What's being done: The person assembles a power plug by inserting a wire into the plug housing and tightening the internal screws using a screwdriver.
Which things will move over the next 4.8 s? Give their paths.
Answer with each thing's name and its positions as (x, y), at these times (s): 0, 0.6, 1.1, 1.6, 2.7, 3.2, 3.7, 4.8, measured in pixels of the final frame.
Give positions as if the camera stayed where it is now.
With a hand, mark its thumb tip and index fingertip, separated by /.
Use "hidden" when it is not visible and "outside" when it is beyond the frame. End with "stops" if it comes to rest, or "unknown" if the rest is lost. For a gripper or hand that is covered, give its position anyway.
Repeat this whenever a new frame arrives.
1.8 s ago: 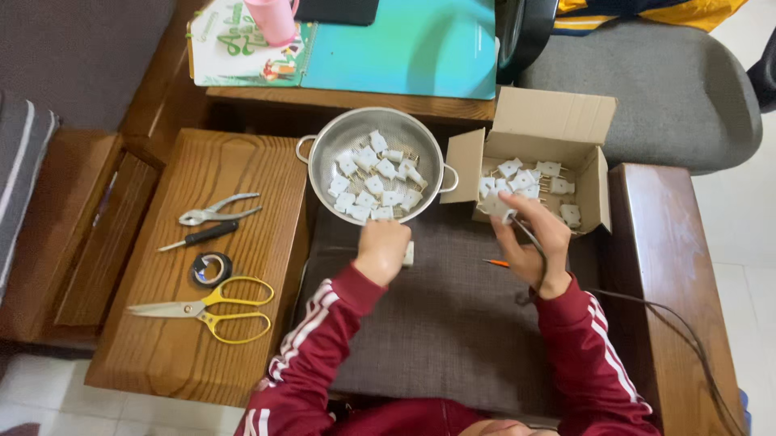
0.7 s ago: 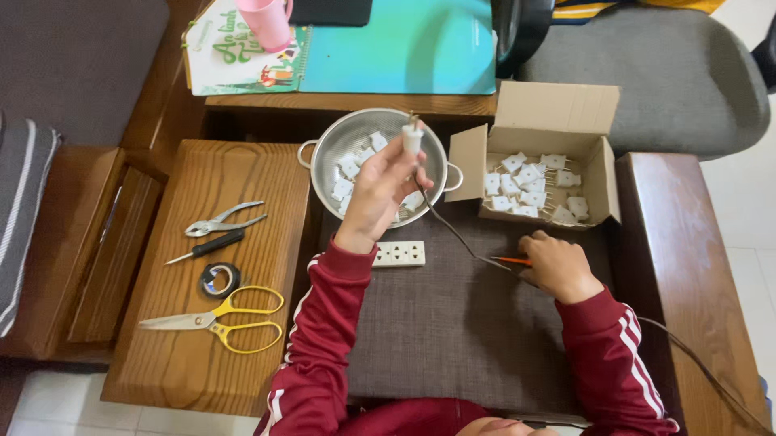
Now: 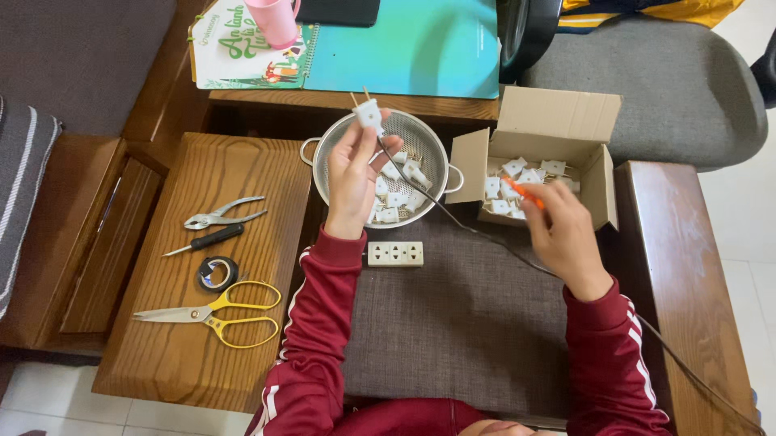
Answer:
orange screwdriver: (525, 194) (508, 169) (525, 186) (509, 147) (483, 159) (484, 159) (483, 160) (489, 164)
white plug housing: (369, 115) (361, 110) (400, 122) (416, 131) (425, 136) (426, 136) (429, 139) (433, 142)
dark power cord: (467, 228) (432, 182) (453, 197) (467, 206) (464, 211) (467, 212) stops
left hand: (371, 128)/(377, 108) (364, 123)/(365, 105) (402, 136)/(403, 113) (413, 139)/(419, 124) (424, 146)/(424, 135) (428, 149)/(423, 137) (438, 152)/(428, 137) (436, 153)/(429, 141)
right hand: (522, 204)/(516, 189) (521, 180)/(516, 174) (526, 196)/(520, 183) (507, 149)/(503, 136) (479, 165)/(480, 156) (482, 160)/(481, 154) (491, 162)/(486, 160) (512, 158)/(497, 144)

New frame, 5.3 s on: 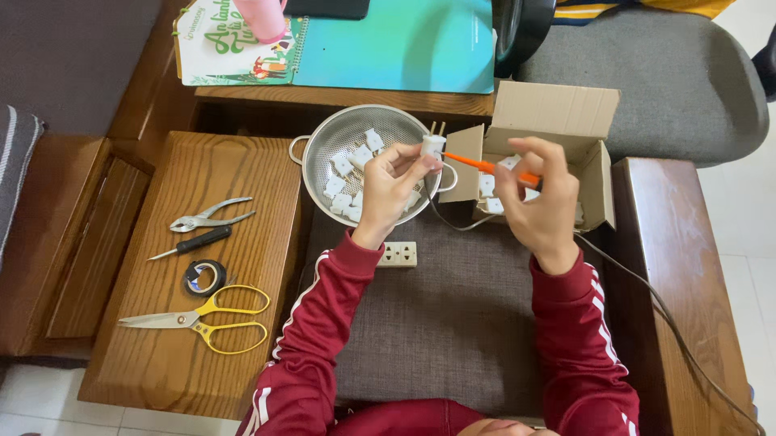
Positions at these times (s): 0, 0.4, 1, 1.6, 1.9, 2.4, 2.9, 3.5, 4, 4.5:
orange screwdriver: (489, 167) (489, 171) (488, 177) (485, 175) (485, 178) (513, 192) (593, 188) (562, 186) (561, 183) (559, 179)
white plug housing: (433, 147) (435, 150) (434, 150) (436, 153) (436, 158) (460, 183) (480, 256) (488, 258) (481, 237) (460, 230)
dark power cord: (461, 229) (461, 231) (460, 231) (459, 235) (459, 236) (458, 252) (520, 228) (521, 231) (520, 232) (489, 238)
left hand: (434, 158)/(430, 147) (439, 159)/(434, 148) (436, 159)/(431, 150) (434, 158)/(434, 153) (437, 160)/(436, 155) (458, 183)/(459, 181) (489, 263)/(473, 262) (474, 277)/(489, 258) (479, 253)/(475, 252) (466, 246)/(444, 241)
right hand: (500, 164)/(513, 141) (494, 171)/(509, 149) (487, 175)/(510, 149) (492, 174)/(501, 162) (495, 174)/(498, 169) (529, 176)/(529, 168) (627, 172)/(618, 167) (583, 171)/(579, 169) (581, 170)/(577, 170) (565, 170)/(577, 176)

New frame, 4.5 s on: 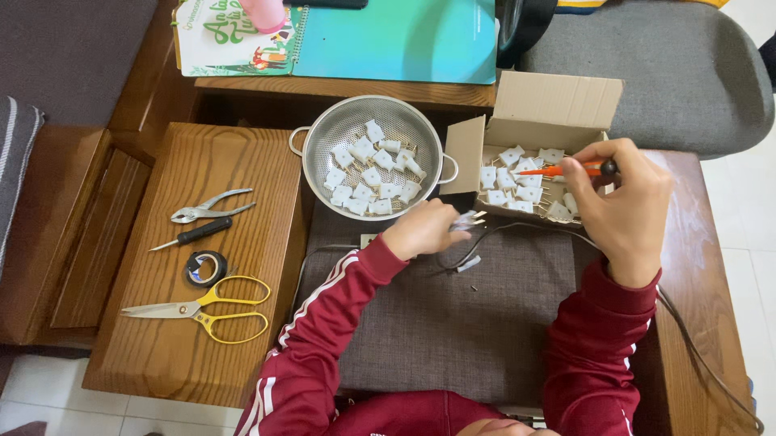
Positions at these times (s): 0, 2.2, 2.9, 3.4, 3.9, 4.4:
orange screwdriver: (563, 170) (586, 318) (728, 334) (579, 255) (590, 256) (579, 259)
white plug housing: (462, 222) (436, 210) stops
dark power cord: (491, 230) (486, 263) stops
left hand: (468, 238)/(446, 232) outside outside (444, 258)/(457, 232) (465, 283)/(471, 267) (469, 316)/(478, 305)
right hand: (569, 160)/(581, 166) outside (771, 425)/outside (548, 231)/(539, 221) (520, 242)/(524, 238) (501, 243)/(506, 228)

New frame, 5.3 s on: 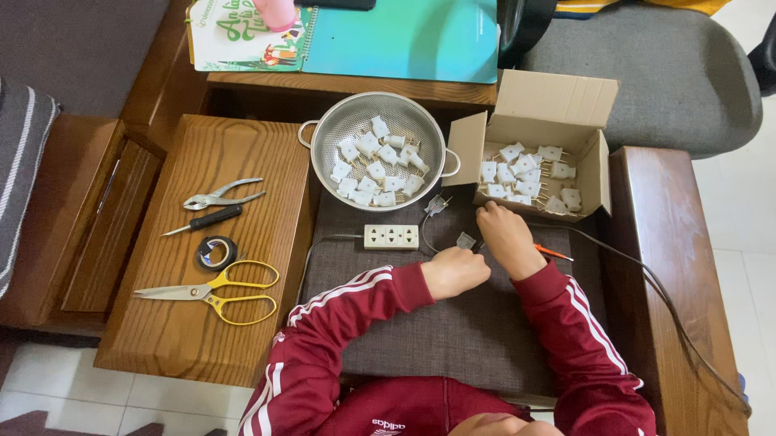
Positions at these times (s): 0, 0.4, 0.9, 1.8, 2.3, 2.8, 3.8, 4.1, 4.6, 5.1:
orange screwdriver: (548, 252) (548, 252) (548, 252) (548, 252) (548, 252) (539, 248) (522, 241) (550, 175) (524, 172) (522, 157)
white plug housing: (435, 206) (435, 206) hidden hidden (457, 215) (452, 221) (442, 226) stops
dark power cord: (480, 247) (480, 247) (442, 251) (445, 261) (445, 260) (481, 245) (474, 249) (466, 273) (460, 275) (470, 263)
left hand: (471, 272)/(468, 278) (468, 274)/(468, 276) (429, 221)/(430, 221) (433, 211)/(445, 202) (447, 215)/(449, 210) (457, 207)/(462, 209) (470, 175)/(475, 163) (475, 172)/(476, 166) (450, 162)/(456, 146) (453, 160)/(463, 138)
right hand: (491, 222)/(487, 221) (491, 219)/(489, 219) (470, 231)/(471, 221) (467, 223)/(459, 207) (468, 212)/(464, 205) (469, 202)/(468, 189) (515, 229)/(510, 205) (576, 146)/(584, 153) (546, 157)/(548, 160) (540, 153)/(536, 138)

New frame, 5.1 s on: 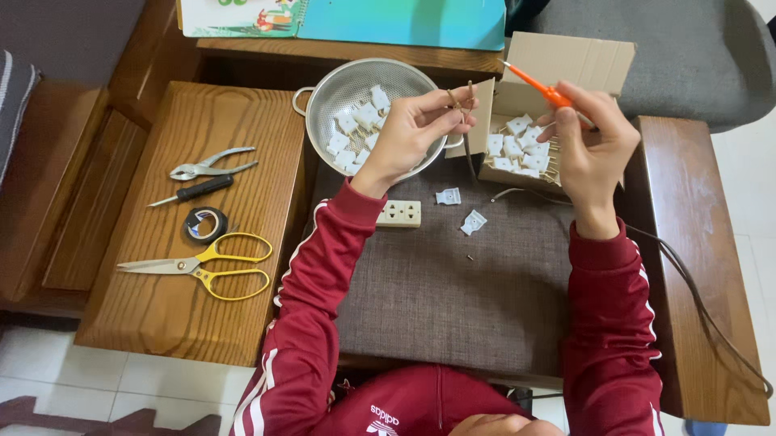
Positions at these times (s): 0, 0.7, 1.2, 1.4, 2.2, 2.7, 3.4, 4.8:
orange screwdriver: (548, 93) (486, 152) (492, 132) (484, 122) (515, 123) stops
dark power cord: (493, 199) (462, 132) (495, 226) (489, 214) (499, 208) stops
brass plug pin: (470, 91) (436, 75) (433, 84) (428, 81) (446, 94) (457, 102) stops
left hand: (463, 116)/(475, 91) (447, 92)/(435, 78) (448, 97)/(453, 72) (444, 91)/(443, 84) (458, 107)/(462, 90) (464, 114)/(467, 103) stops
right hand: (562, 103)/(557, 86) (463, 159)/(467, 151) (469, 152)/(464, 173) (483, 139)/(463, 130) (519, 121)/(516, 114) (524, 121)/(521, 114) (523, 125)/(522, 116) (554, 117)/(539, 109)

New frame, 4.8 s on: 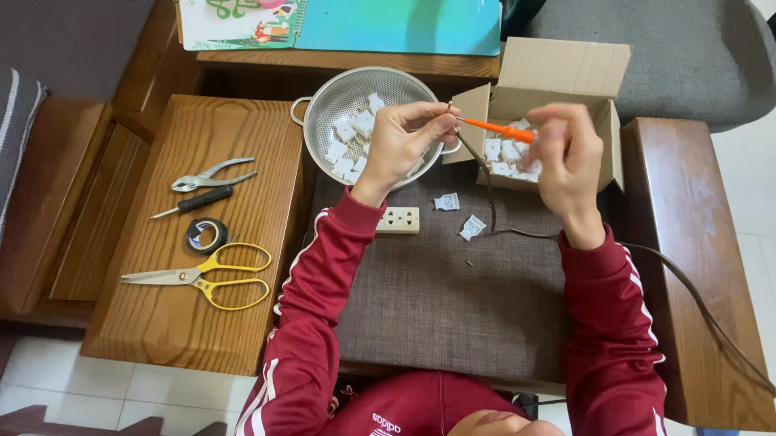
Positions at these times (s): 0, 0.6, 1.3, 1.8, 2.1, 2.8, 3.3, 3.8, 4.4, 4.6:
orange screwdriver: (506, 131) (508, 136) (538, 142) (512, 156) (511, 155) (507, 157) (507, 155) (489, 169) (532, 143) (531, 146)
dark power cord: (493, 214) (494, 216) (487, 243) (480, 242) (487, 243) (488, 242) (483, 245) (481, 245) (506, 236) (506, 235)
brass plug pin: (451, 107) (448, 103) (465, 118) (475, 128) (482, 134) (479, 140) (473, 130) (468, 119) (441, 162) (441, 177)
left hand: (454, 118)/(457, 107) (450, 113)/(454, 104) (479, 156)/(484, 154) (481, 145)/(483, 149) (480, 141)/(485, 131) (474, 146)/(483, 136) (478, 147)/(483, 134) (471, 129)/(471, 112) (460, 173)/(470, 166) (444, 219)/(451, 216)
right hand: (546, 124)/(532, 116) (526, 131)/(520, 133) (521, 134)/(507, 128) (482, 162)/(489, 124) (481, 150)/(484, 144) (478, 151)/(479, 148) (480, 148)/(479, 144) (467, 172)/(465, 166) (515, 150)/(507, 138) (514, 151)/(506, 140)

